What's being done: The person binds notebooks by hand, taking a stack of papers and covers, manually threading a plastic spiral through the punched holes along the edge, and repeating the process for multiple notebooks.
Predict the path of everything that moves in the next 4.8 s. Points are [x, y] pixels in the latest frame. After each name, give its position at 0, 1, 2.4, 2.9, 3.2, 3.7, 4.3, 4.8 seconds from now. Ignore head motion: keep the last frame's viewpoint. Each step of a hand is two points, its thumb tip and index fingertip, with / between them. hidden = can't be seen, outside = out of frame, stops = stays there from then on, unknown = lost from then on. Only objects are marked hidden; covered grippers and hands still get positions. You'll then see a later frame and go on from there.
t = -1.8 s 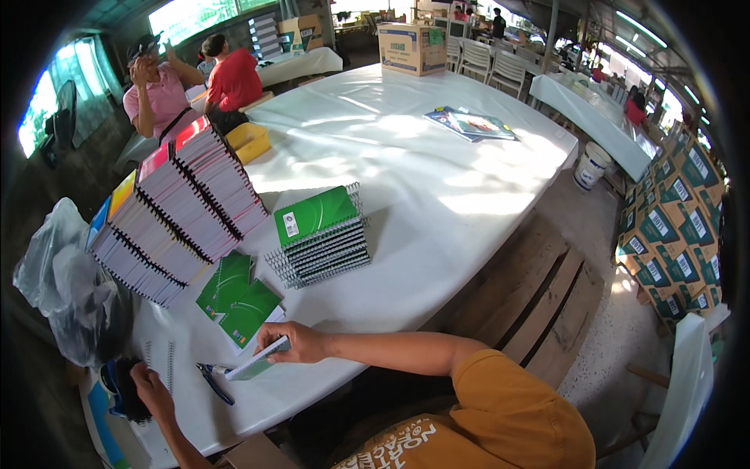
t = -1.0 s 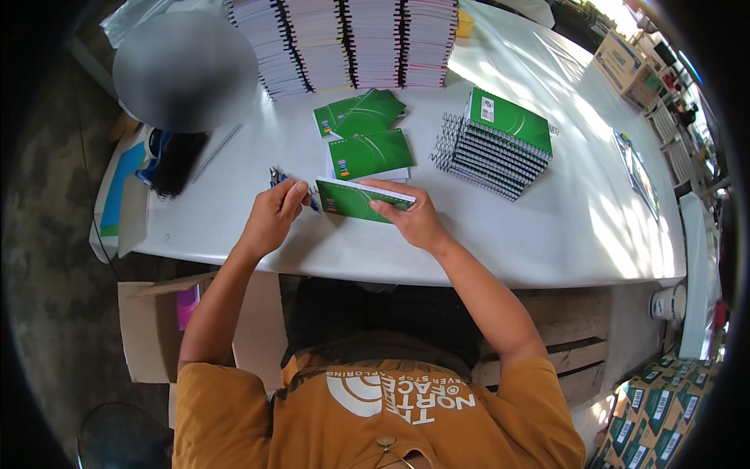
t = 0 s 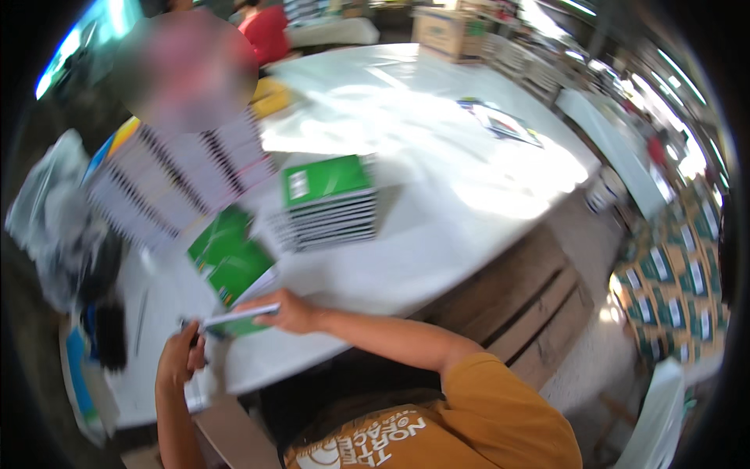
green notebook: [240, 320] [240, 330] [252, 364] [267, 341] [266, 343] [268, 343] [276, 202] [323, 182]
black plastic spiral: [195, 331] [208, 336] [231, 360] [235, 341] [247, 349] [247, 347] [280, 167] [333, 160]
left hand: [196, 321]/[201, 345] [212, 349]/[204, 332] [305, 401]/[260, 366] [276, 354]/[268, 328] [277, 351]/[273, 330] [283, 348]/[277, 337] [276, 227]/[256, 203] [296, 184]/[288, 189]
right hand: [266, 325]/[246, 311] [259, 339]/[241, 326] [276, 371]/[248, 354] [274, 351]/[260, 341] [274, 350]/[264, 344] [274, 350]/[266, 346] [345, 198]/[348, 174] [372, 176]/[375, 166]

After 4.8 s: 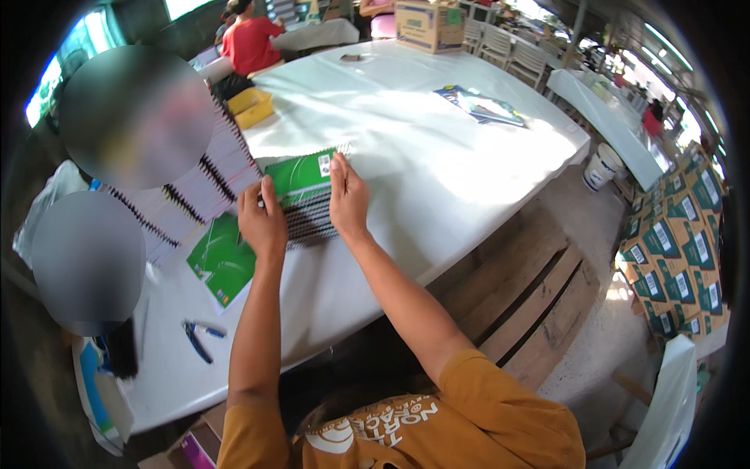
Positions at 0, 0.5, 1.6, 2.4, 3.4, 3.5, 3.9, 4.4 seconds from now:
green notebook: [231, 276] [231, 276] [263, 304] [260, 306] [263, 301] [262, 302] [274, 301] [267, 308]
black plastic spiral: [143, 326] [143, 326] hidden [154, 290] [199, 336] [196, 343] [197, 313] [205, 323]
left hand: [270, 180]/[264, 185] [246, 186]/[250, 197] [260, 324]/[248, 303] [171, 306]/[164, 287] [222, 296]/[233, 326] [222, 296]/[231, 322] [236, 314]/[233, 300] [227, 311]/[228, 304]
right hand: [340, 165]/[345, 155] [344, 165]/[349, 158] [279, 301]/[272, 287] [286, 301]/[274, 293] [284, 299]/[272, 288] [284, 301]/[271, 290] [286, 306]/[276, 296] [280, 308]/[264, 296]

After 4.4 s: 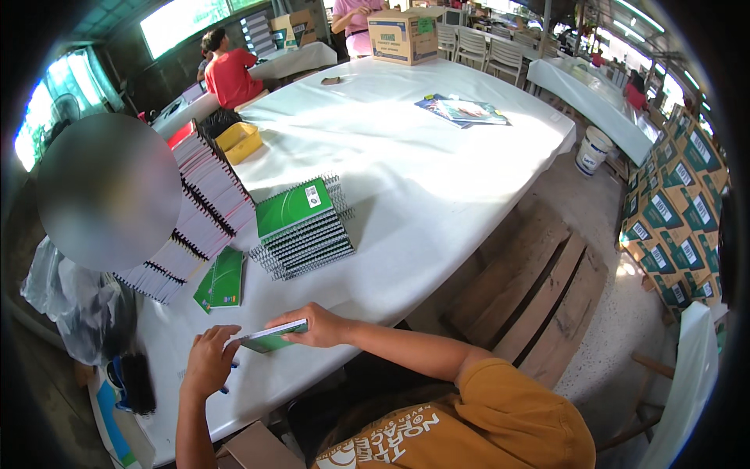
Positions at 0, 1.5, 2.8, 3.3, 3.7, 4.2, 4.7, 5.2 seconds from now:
green notebook: [273, 337] [277, 373] [284, 352] [283, 337] [295, 204] stops
green notebook: [227, 278] [227, 278] [227, 278] [227, 278] [227, 278] [227, 278] [212, 277] [236, 323]
black plastic spiral: [213, 356] [247, 373] [258, 357] [253, 344] [299, 223] [290, 225] stops
left hand: [235, 343]/[236, 336] [298, 391]/[244, 361] [294, 352]/[290, 341] [291, 333]/[284, 319] [286, 231]/[269, 222] [231, 233]/[228, 236] [223, 298]/[215, 294] [231, 357]/[214, 338]
right hand: [286, 336]/[270, 326] [302, 374]/[277, 364] [290, 359]/[274, 324] [293, 336]/[281, 303] [329, 218]/[313, 195] [333, 202]/[344, 185] [273, 290]/[270, 290] [235, 305]/[227, 302]

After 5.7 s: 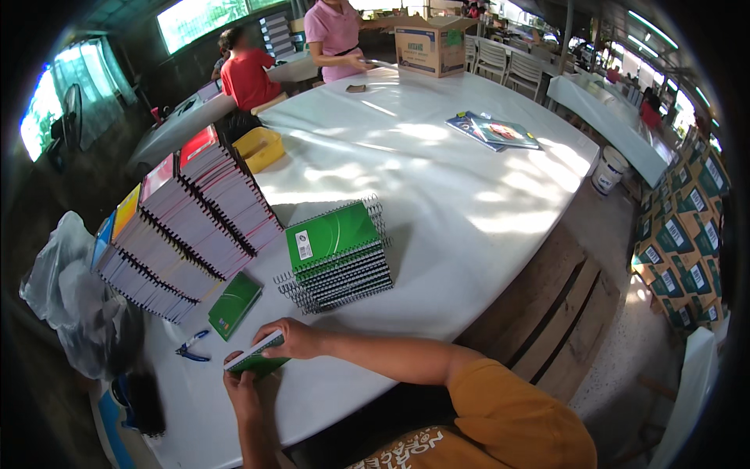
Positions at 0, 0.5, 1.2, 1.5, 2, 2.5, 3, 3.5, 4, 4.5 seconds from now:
green notebook: [257, 356] [260, 367] [260, 359] [257, 362] [259, 369] [258, 392] [269, 413] [268, 432] [263, 405] [263, 404]
black plastic spiral: hidden [161, 389] [212, 368] [222, 371] [203, 393] [218, 402] [238, 436] [245, 442] [223, 419] [222, 417]
left hand: [248, 375]/[239, 352] [160, 396]/[156, 398] [209, 373]/[222, 376] [221, 369]/[231, 380] [231, 380]/[221, 370] [286, 412]/[228, 392] [274, 416]/[209, 409] [219, 370]/[210, 366] [238, 413]/[235, 402] [240, 409]/[238, 403]
right hand: [265, 355]/[250, 347] [266, 368]/[250, 358] [273, 354]/[256, 343] [270, 354]/[254, 343] [272, 362]/[256, 355] [269, 384]/[251, 378] [280, 402]/[258, 403] [288, 415]/[265, 421] [272, 395]/[259, 391] [272, 396]/[258, 390]

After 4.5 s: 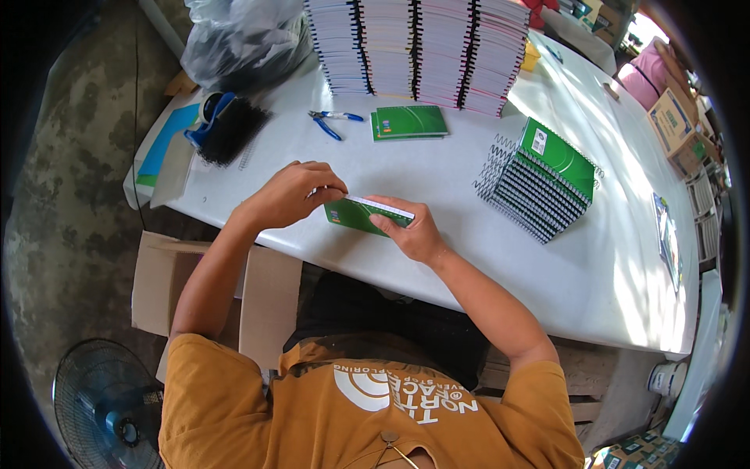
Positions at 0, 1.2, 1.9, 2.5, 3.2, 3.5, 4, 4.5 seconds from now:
green notebook: [368, 215] [369, 223] [356, 208] [364, 215] [374, 199] [566, 115] [564, 157] [559, 154]
black plastic spiral: [309, 191] [311, 192] [338, 191] [339, 209] [358, 195] [587, 92] [579, 147] [572, 141]
left hand: [335, 200]/[339, 193] [379, 237]/[335, 166] [404, 209]/[380, 169] [385, 219]/[390, 201] [385, 206]/[395, 177] [522, 105]/[514, 59] [531, 121]/[516, 128] [403, 138]/[401, 117]
right hand: [374, 217]/[367, 201] [370, 229]/[366, 199] [372, 226]/[364, 212] [372, 226]/[366, 220] [377, 213]/[373, 198] [576, 148]/[597, 133] [591, 181]/[590, 172] [541, 201]/[539, 186]

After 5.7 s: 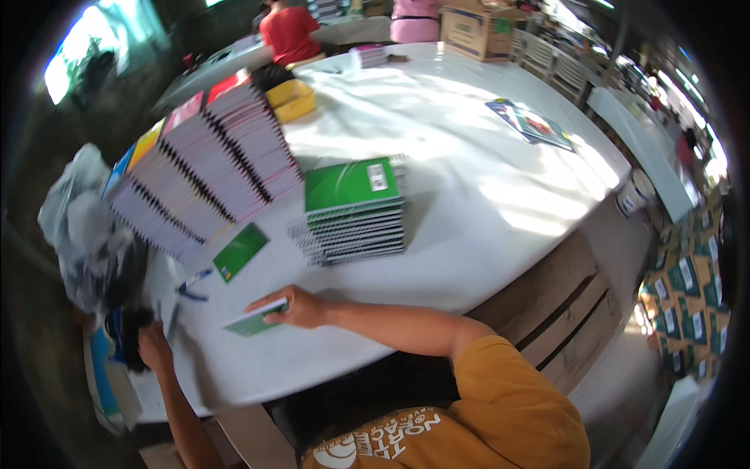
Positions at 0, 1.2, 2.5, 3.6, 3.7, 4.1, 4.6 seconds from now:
green notebook: [258, 317] [262, 313] [263, 371] [269, 371] [276, 368] [264, 392] [260, 360]
black plastic spiral: [158, 317] [221, 324] [223, 378] [246, 365] [250, 358] [246, 389] [250, 352]
left hand: [159, 322]/[157, 322] [215, 316]/[225, 335] [290, 385]/[225, 358] [319, 391]/[280, 364] [297, 372]/[278, 343] [238, 291]/[192, 272] [312, 387]/[286, 357]
right hand: [268, 322]/[250, 309] [272, 308]/[258, 295] [277, 363]/[256, 359] [289, 374]/[271, 357] [293, 367]/[275, 354] [266, 380]/[260, 372] [284, 360]/[270, 349]

